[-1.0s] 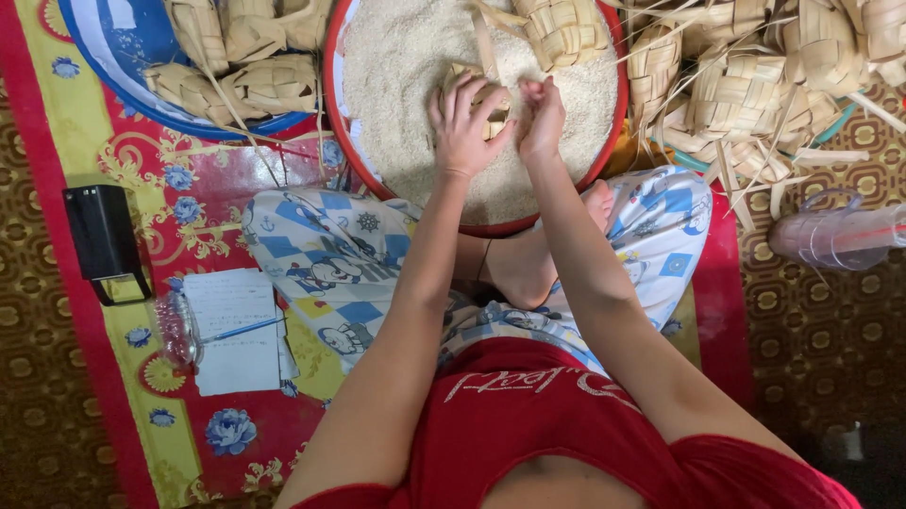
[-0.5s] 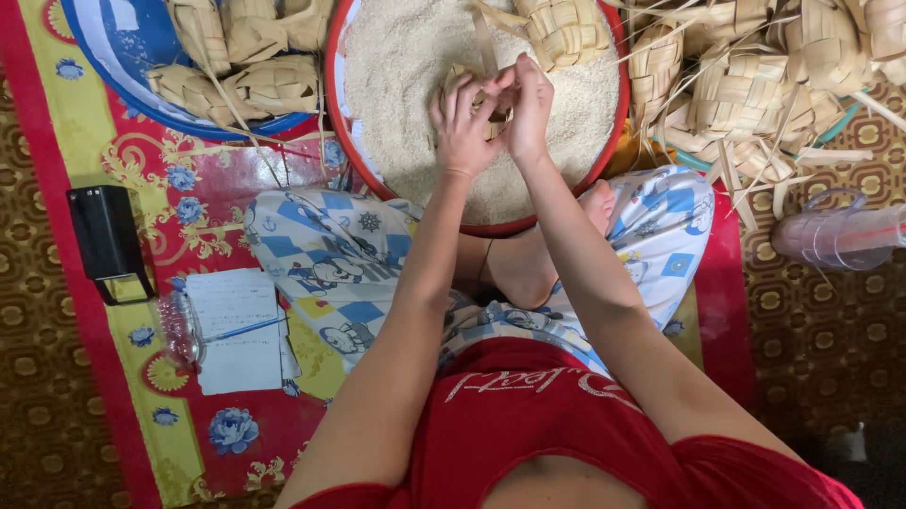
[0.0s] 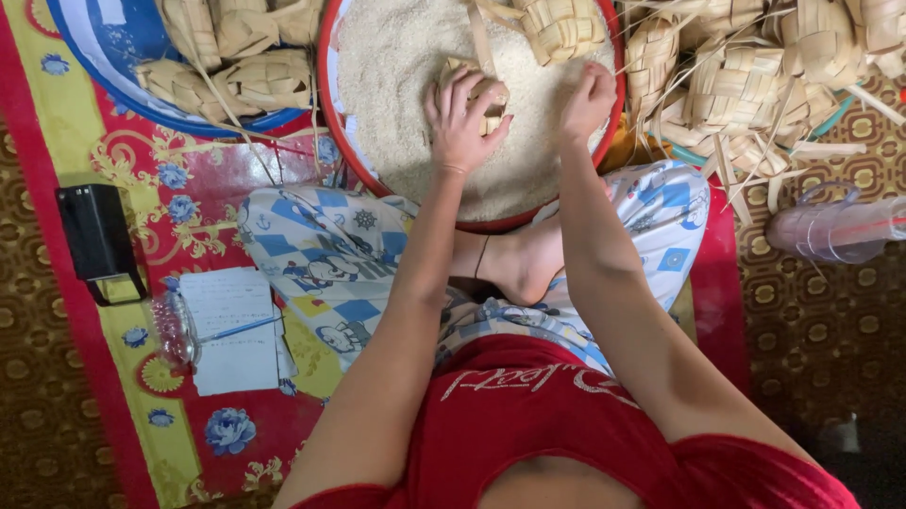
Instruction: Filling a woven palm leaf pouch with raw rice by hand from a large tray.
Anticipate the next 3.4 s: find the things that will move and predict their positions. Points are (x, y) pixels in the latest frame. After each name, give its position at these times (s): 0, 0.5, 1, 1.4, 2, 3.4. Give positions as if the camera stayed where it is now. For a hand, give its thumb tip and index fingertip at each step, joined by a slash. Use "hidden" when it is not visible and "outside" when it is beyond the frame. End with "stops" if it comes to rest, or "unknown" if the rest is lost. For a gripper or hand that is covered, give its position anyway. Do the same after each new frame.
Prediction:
right hand: (596, 69)/(583, 63) (537, 90)/(517, 83) (565, 91)/(547, 82) (559, 73)/(538, 77) (575, 84)/(565, 83) (538, 50)/(516, 61)

